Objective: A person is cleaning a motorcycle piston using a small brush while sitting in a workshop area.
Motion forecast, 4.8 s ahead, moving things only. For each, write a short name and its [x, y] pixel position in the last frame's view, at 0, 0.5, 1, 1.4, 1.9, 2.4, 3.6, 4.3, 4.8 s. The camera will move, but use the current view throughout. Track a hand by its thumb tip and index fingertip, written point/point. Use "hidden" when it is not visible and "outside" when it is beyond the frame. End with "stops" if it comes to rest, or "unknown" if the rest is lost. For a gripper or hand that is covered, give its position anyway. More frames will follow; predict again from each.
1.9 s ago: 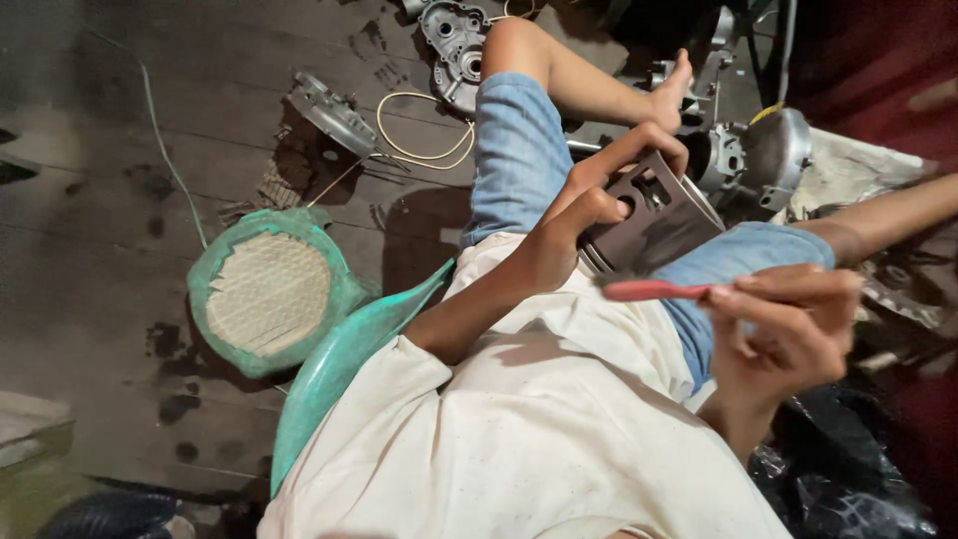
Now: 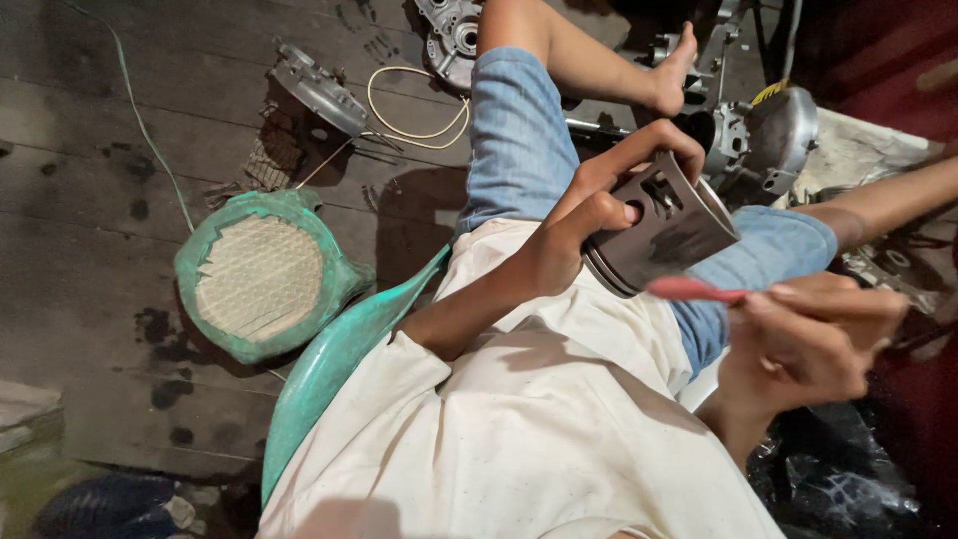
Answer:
red toothbrush: [741, 298] [799, 275] [704, 293] [773, 269] [707, 283] [797, 257] [789, 263] [785, 272] [789, 258]
left hand: [635, 213]/[685, 187] [637, 207]/[683, 181] [642, 202]/[686, 178] [635, 200]/[679, 174] [623, 195]/[670, 162] [616, 184]/[673, 164] [623, 193]/[679, 168] [631, 197]/[683, 175] [626, 193]/[675, 167]
right hand: [806, 307]/[830, 290] [780, 275]/[818, 289] [719, 282]/[739, 288] [762, 271]/[780, 272] [725, 271]/[746, 279] [779, 261]/[794, 266] [771, 261]/[790, 267] [778, 260]/[796, 276] [771, 260]/[783, 265]

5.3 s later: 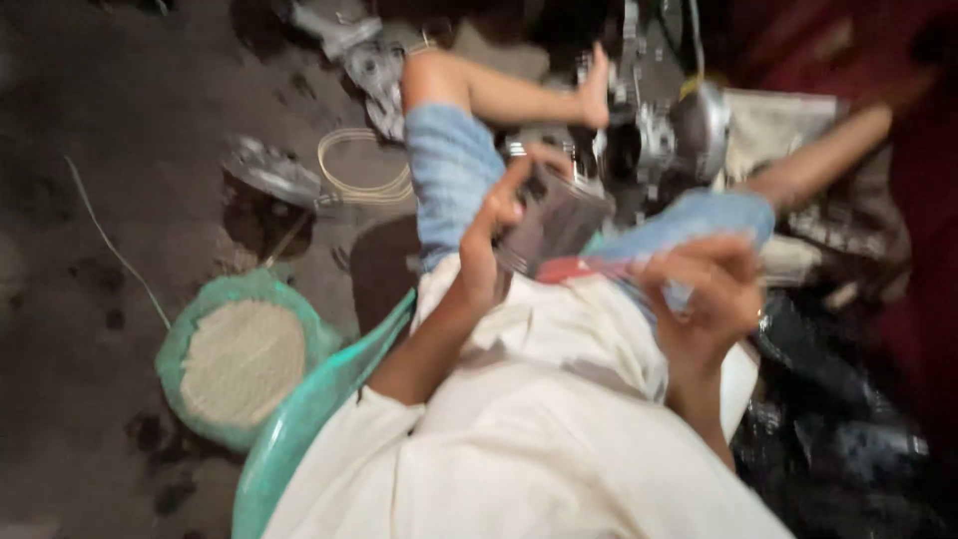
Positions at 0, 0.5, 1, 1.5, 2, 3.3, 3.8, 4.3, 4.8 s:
metal piston: [549, 222] [564, 181] [556, 181] [555, 194] [551, 201] [561, 210] [556, 207] [571, 212] [570, 216]
red toothbrush: [621, 268] [614, 228] [624, 186] [653, 196] [643, 216] [628, 249] [594, 266] [619, 263] [673, 234]
left hand: [529, 211]/[576, 165] [540, 169]/[564, 136] [538, 158]/[561, 177] [538, 165]/[567, 174] [531, 181]/[568, 171] [538, 192]/[577, 157] [534, 188]/[570, 154] [552, 193]/[588, 180] [552, 200]/[584, 173]
right hand: [621, 272]/[636, 280] [632, 213]/[637, 213] [628, 190]/[633, 180] [645, 206]/[654, 196] [640, 230]/[647, 214] [637, 258]/[638, 254] [619, 260]/[619, 260] [644, 252]/[657, 266] [671, 246]/[672, 238]

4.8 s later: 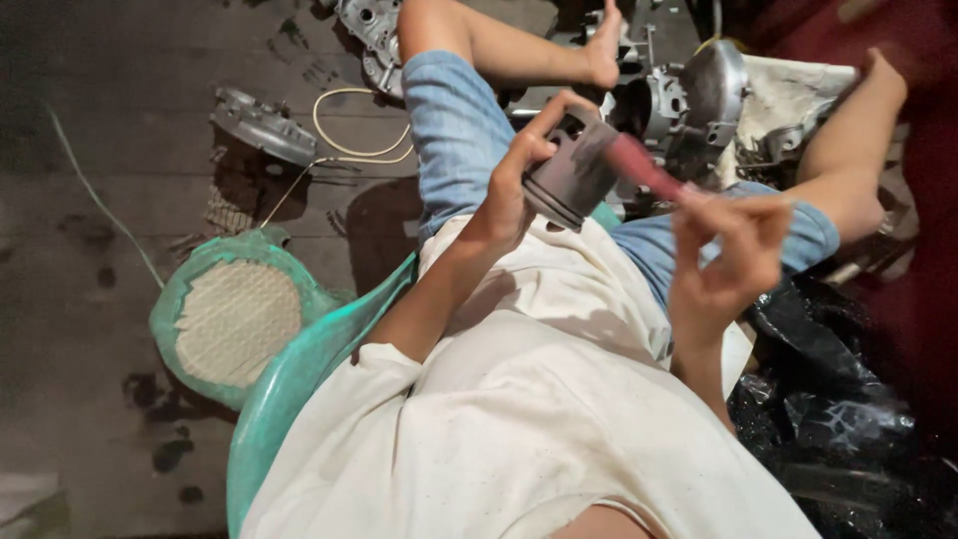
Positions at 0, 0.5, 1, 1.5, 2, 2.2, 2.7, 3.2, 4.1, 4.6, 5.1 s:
metal piston: [573, 169] [569, 160] [540, 174] [569, 165] [573, 154] [571, 151] [575, 154] [575, 142] [612, 208] [607, 201] [623, 212]
red toothbrush: [680, 193] [688, 204] [685, 219] [690, 198] [692, 186] [634, 210] [623, 219] [626, 208] [710, 215] [715, 219] [693, 254]
left hand: [556, 150]/[591, 123] [539, 147]/[578, 107] [501, 160]/[556, 118] [538, 151]/[580, 116] [551, 140]/[582, 114] [551, 141]/[580, 117] [555, 143]/[582, 115] [548, 130]/[576, 106] [591, 191]/[626, 166] [593, 190]/[617, 162] [606, 203]/[636, 170]
right hand: [676, 205]/[679, 197] [689, 183]/[706, 183] [670, 219]/[687, 224] [678, 209]/[689, 211] [673, 197]/[680, 195] [648, 210]/[659, 203] [641, 211]/[650, 207] [648, 200]/[657, 196] [686, 221]/[701, 222] [679, 224]/[710, 230] [698, 254]/[711, 247]

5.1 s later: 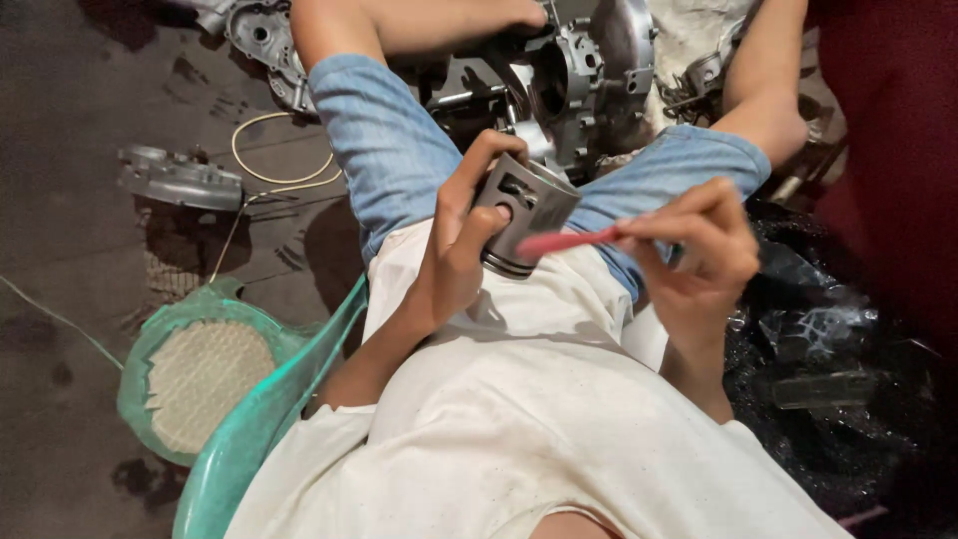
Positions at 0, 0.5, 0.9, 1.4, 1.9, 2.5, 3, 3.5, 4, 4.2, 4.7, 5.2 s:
metal piston: [522, 216] [517, 201] [487, 190] [515, 176] [500, 173] [524, 172] [581, 198] [595, 201] [591, 213] [584, 210] [567, 203] [573, 219]
red toothbrush: [609, 235] [583, 238] [633, 169] [595, 217] [578, 219] [673, 171] [710, 209] [695, 212] [646, 246] [686, 221] [638, 223] [666, 313]
left hand: [501, 212]/[525, 168] [501, 199]/[519, 150] [471, 178]/[488, 132] [495, 176]/[518, 119] [480, 165]/[501, 114] [496, 166]/[518, 117] [567, 183]/[583, 142] [578, 194]/[595, 150] [575, 209]/[600, 156] [568, 203]/[595, 151] [549, 193]/[580, 135] [552, 214]/[584, 163]
right hand: [614, 234]/[624, 224] [598, 227]/[600, 221] [630, 173]/[632, 164] [609, 204]/[613, 207] [600, 187]/[596, 202] [659, 187]/[694, 178] [718, 221]/[684, 212] [707, 211]/[694, 209] [680, 243]/[661, 226] [712, 214]/[698, 207] [655, 223]/[641, 198] [682, 311]/[876, 256]

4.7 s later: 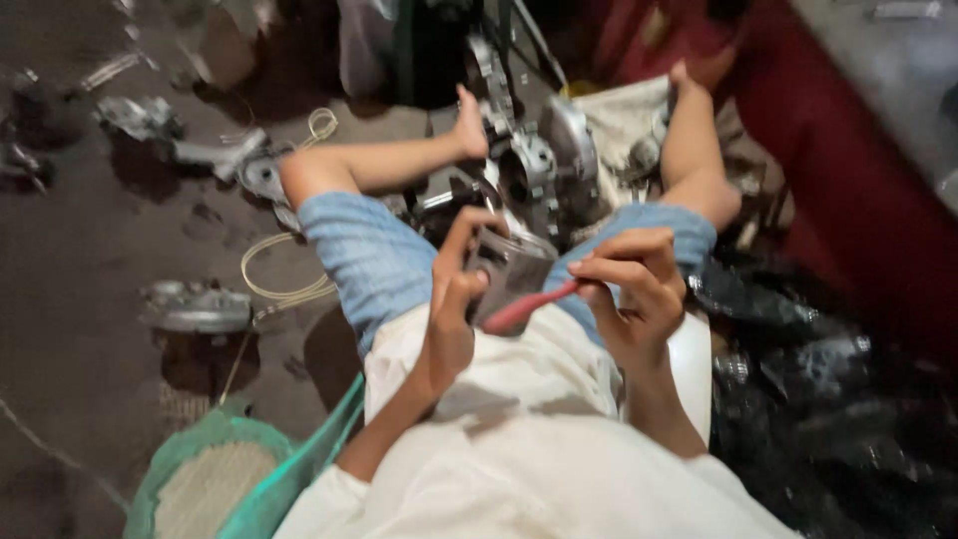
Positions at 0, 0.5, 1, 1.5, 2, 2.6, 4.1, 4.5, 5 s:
metal piston: [507, 280] [518, 292] [509, 282] [508, 256] [503, 260] [505, 272] [489, 271] [481, 264] [473, 263]
red toothbrush: [570, 287] [587, 357] [579, 305] [592, 263] [568, 281] [581, 282] [556, 292] [568, 258] [545, 287]
left hand: [488, 274]/[511, 226] [497, 290]/[520, 246] [490, 277]/[512, 239] [489, 251]/[514, 191] [469, 253]/[499, 205] [474, 262]/[504, 214] [459, 265]/[495, 223] [449, 267]/[483, 214] [442, 258]/[477, 212]
right hand: [581, 285]/[570, 267] [605, 354]/[716, 287] [582, 300]/[609, 291] [589, 258]/[605, 257] [578, 260]/[590, 266] [584, 273]/[589, 274] [582, 278]/[603, 270] [559, 269]/[569, 269] [551, 280]/[562, 277]

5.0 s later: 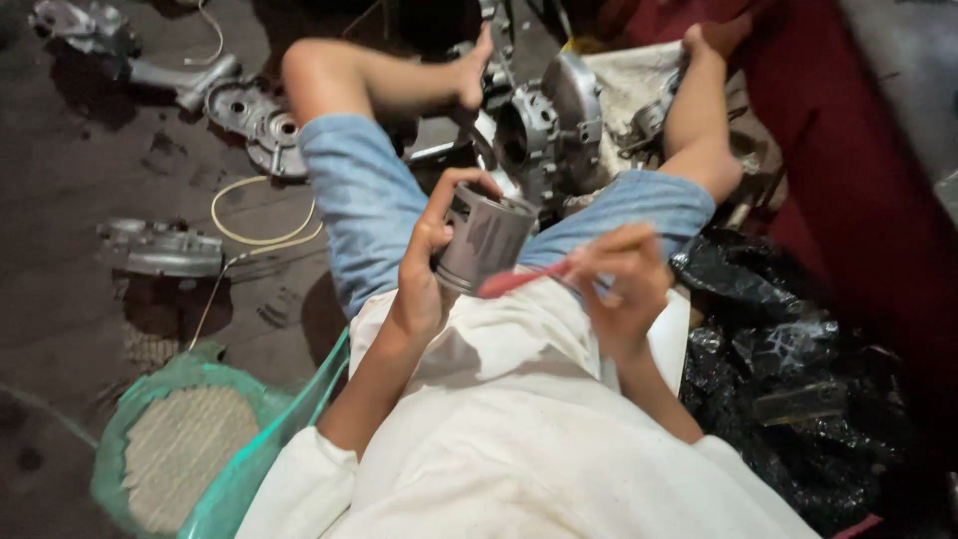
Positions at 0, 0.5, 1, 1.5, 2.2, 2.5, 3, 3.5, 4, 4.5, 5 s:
metal piston: [485, 241] [461, 223] [464, 229] [458, 227] [481, 235] [464, 229] [483, 245] [494, 247] [488, 257] [500, 260] [473, 243]
red toothbrush: [557, 269] [540, 265] [586, 219] [570, 249] [595, 223] [597, 213] [567, 263] [546, 287] [577, 228] [616, 251] [598, 242]
left hand: [454, 235]/[492, 184] [430, 214]/[464, 168] [444, 213]/[478, 162] [428, 219]/[458, 166] [449, 226]/[481, 177] [435, 230]/[471, 175] [456, 251]/[494, 191] [469, 247]/[503, 195] [468, 253]/[512, 204] [474, 252]/[517, 204] [446, 240]/[488, 193]
right hand: [564, 263]/[575, 260] [549, 253]/[565, 252] [576, 230]/[590, 223] [565, 249]/[581, 238] [579, 239]/[595, 238] [579, 236]/[591, 237] [576, 261]/[590, 256] [569, 265]/[577, 264] [598, 230]/[605, 231] [625, 278]/[610, 265] [601, 247]/[587, 263]

